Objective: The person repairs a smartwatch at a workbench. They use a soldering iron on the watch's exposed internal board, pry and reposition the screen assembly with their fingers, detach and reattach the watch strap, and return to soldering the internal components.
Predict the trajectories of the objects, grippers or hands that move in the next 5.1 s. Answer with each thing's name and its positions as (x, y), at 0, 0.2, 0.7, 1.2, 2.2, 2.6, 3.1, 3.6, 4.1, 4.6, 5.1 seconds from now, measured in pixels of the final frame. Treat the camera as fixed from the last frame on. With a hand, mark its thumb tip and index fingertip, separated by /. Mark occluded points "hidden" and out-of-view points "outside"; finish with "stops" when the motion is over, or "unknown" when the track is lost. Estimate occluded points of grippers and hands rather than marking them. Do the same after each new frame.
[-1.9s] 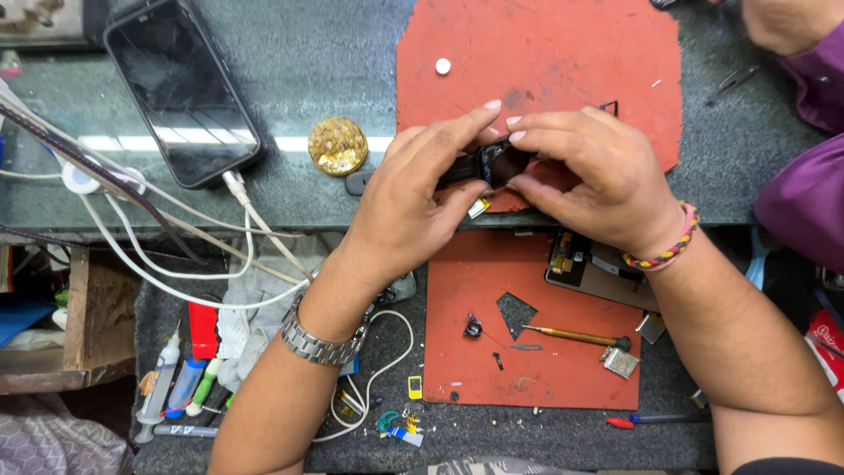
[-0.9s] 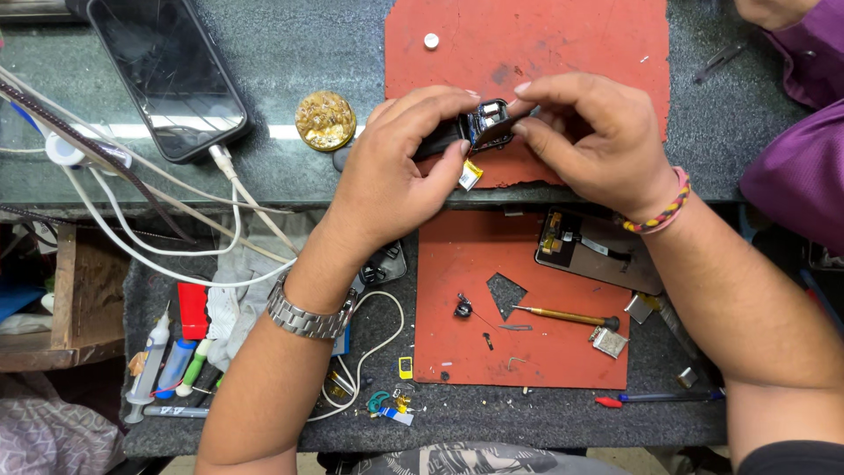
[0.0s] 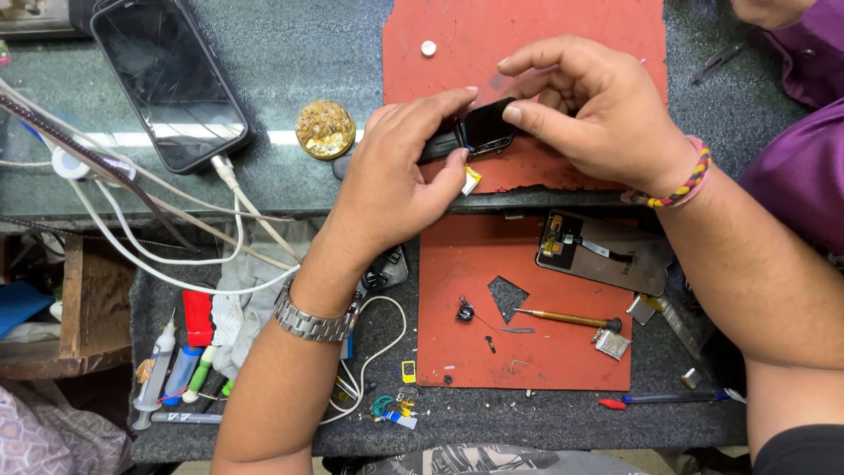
left hand: (460, 159)/(468, 94) (466, 158)/(469, 81) (476, 158)/(469, 94) (469, 157)/(465, 87) (482, 165)/(460, 56) (483, 158)/(458, 59) (481, 155)/(460, 93) (481, 161)/(459, 109) (486, 161)/(467, 90) (486, 160)/(464, 81) (486, 161)/(463, 64)
right hand: (518, 114)/(511, 73) (511, 109)/(506, 76) (516, 171)/(503, 76) (508, 155)/(498, 48) (507, 151)/(517, 68) (506, 154)/(525, 79) (504, 153)/(526, 87) (503, 155)/(540, 100) (513, 152)/(561, 100) (510, 153)/(552, 105) (510, 153)/(553, 105)

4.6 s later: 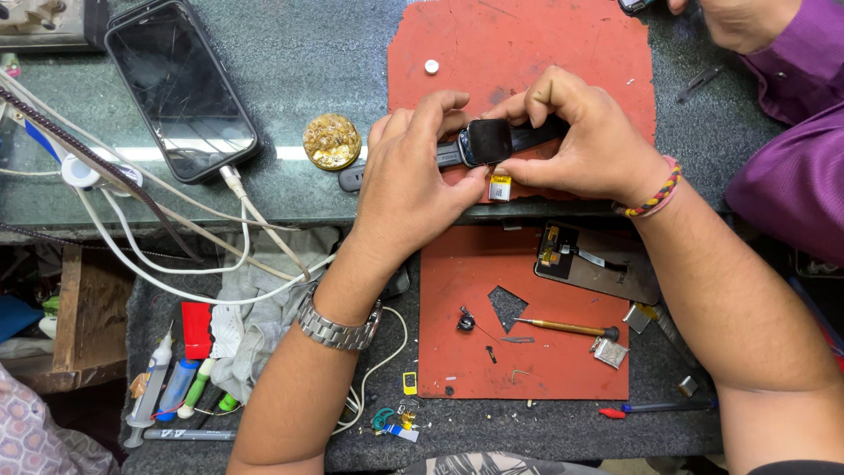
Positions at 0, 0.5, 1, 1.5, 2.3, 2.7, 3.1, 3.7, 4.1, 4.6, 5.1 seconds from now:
left hand: (484, 173)/(463, 98) (484, 174)/(463, 82) (485, 174)/(464, 79) (485, 170)/(461, 121) (482, 176)/(460, 134) (479, 177)/(459, 135) (477, 177)/(460, 140) (476, 177)/(463, 147) (476, 178)/(441, 171) (479, 177)/(468, 144) (477, 177)/(470, 136)
right hand: (507, 167)/(547, 121) (507, 167)/(548, 121) (510, 165)/(546, 122) (508, 166)/(548, 121) (501, 173)/(550, 129) (498, 176)/(545, 130) (494, 175)/(546, 127) (498, 177)/(547, 130) (499, 176)/(546, 133) (500, 175)/(551, 132) (500, 175)/(557, 140)

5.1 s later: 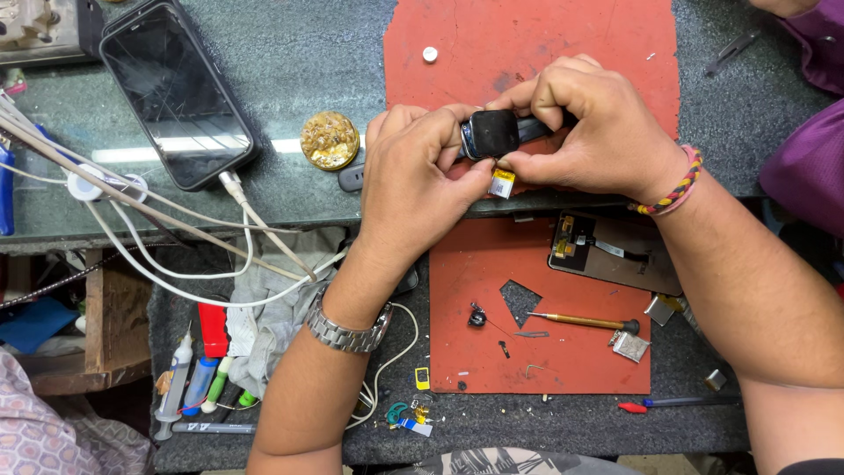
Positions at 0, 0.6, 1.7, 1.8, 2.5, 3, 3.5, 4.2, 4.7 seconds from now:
left hand: (485, 166)/(477, 123) (484, 164)/(475, 123) (485, 162)/(456, 149) (487, 161)/(459, 143) (485, 161)/(466, 130) (485, 161)/(466, 127) (487, 158)/(467, 118) (488, 159)/(462, 124) (492, 158)/(472, 119)
right hand: (511, 163)/(570, 123) (512, 160)/(570, 125) (509, 154)/(564, 118) (510, 155)/(565, 120) (515, 154)/(564, 122) (517, 152)/(567, 121) (511, 150)/(562, 115) stops

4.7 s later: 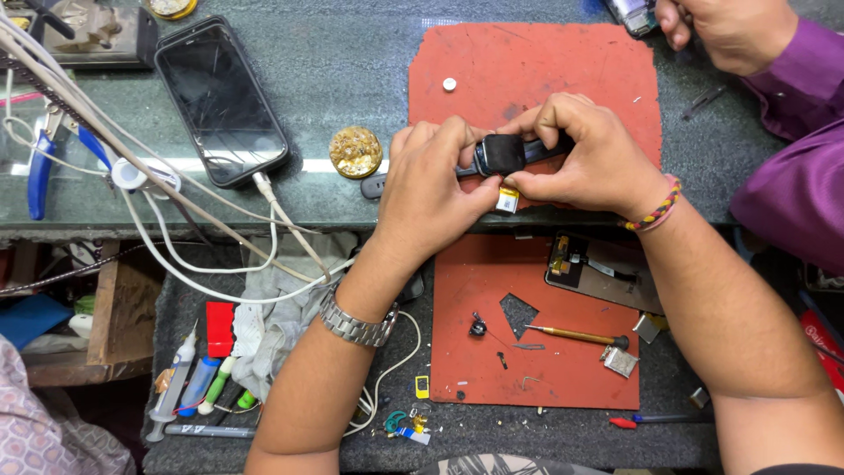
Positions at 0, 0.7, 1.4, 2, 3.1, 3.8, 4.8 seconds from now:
right hand: (514, 177)/(558, 141) (511, 179)/(554, 144) (511, 180)/(555, 149) (513, 181)/(562, 152) (520, 180)/(523, 126) (517, 182)/(520, 126) (514, 178)/(552, 138)

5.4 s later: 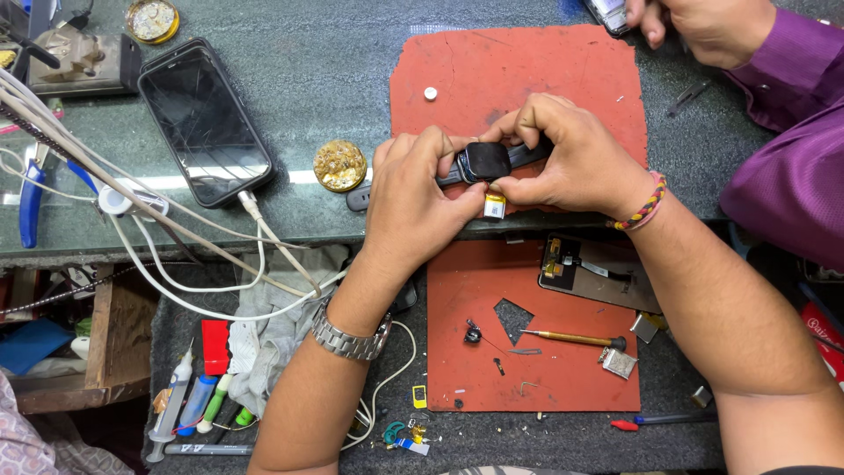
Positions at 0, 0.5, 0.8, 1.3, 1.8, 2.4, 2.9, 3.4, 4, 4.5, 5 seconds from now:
black smartwatch screen: (488, 160) (489, 159) (487, 159) (486, 157) (486, 156) (494, 155) (498, 163) (497, 165) (495, 169) (495, 168) (505, 168)
left hand: (480, 190)/(463, 156) (482, 189)/(466, 155) (481, 186)/(462, 152) (478, 185)/(454, 159) (479, 186)/(452, 163) (486, 184)/(454, 167) (487, 193)/(465, 171) (490, 195)/(471, 142) (487, 200)/(471, 124) (486, 203)/(469, 125) (487, 192)/(476, 127)
right hand: (500, 187)/(541, 144) (501, 186)/(541, 141) (500, 183)/(539, 141) (497, 183)/(533, 134) (494, 182)/(530, 133) (509, 179)/(544, 130) (513, 186)/(551, 140) (519, 191)/(521, 152) (520, 189)/(523, 153) (512, 190)/(519, 155) (522, 178)/(535, 150)

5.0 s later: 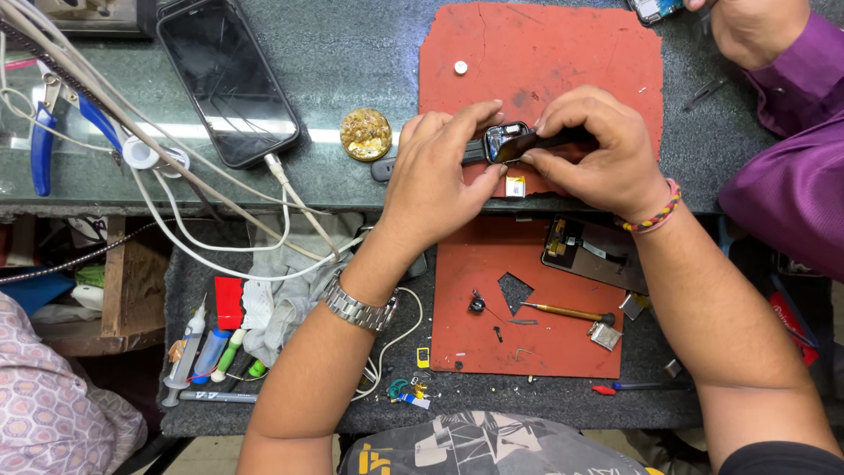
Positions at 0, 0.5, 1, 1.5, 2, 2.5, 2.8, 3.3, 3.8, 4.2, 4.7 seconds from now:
smartwatch body with dark strap: (506, 142) (510, 143) (514, 147) (513, 141) (513, 142) (498, 151) (498, 148) (504, 139) (510, 132) (517, 125) (519, 133)
black smartwatch screen: (517, 146) (520, 161) (519, 157) (518, 152) (521, 151) (510, 159) (508, 156) (507, 140) (471, 74) (464, 68) (450, 82)
left hand: (498, 169)/(495, 104) (494, 169)/(493, 154) (496, 169)/(497, 159) (502, 163)/(503, 154) (499, 164)/(497, 152) (484, 170)/(482, 158) (482, 166)/(482, 155) (487, 152)/(483, 140) (473, 86)/(461, 86) (467, 77)/(452, 83) (505, 140)/(499, 117)
right hand: (532, 158)/(550, 132) (544, 172)/(550, 157) (513, 138)/(505, 127) (516, 136)/(507, 123) (513, 135)/(503, 130) (492, 146)/(498, 139) (487, 133)/(487, 122) (528, 119)/(531, 102) (532, 158)/(537, 135) (531, 176)/(534, 145) (533, 184)/(535, 164)

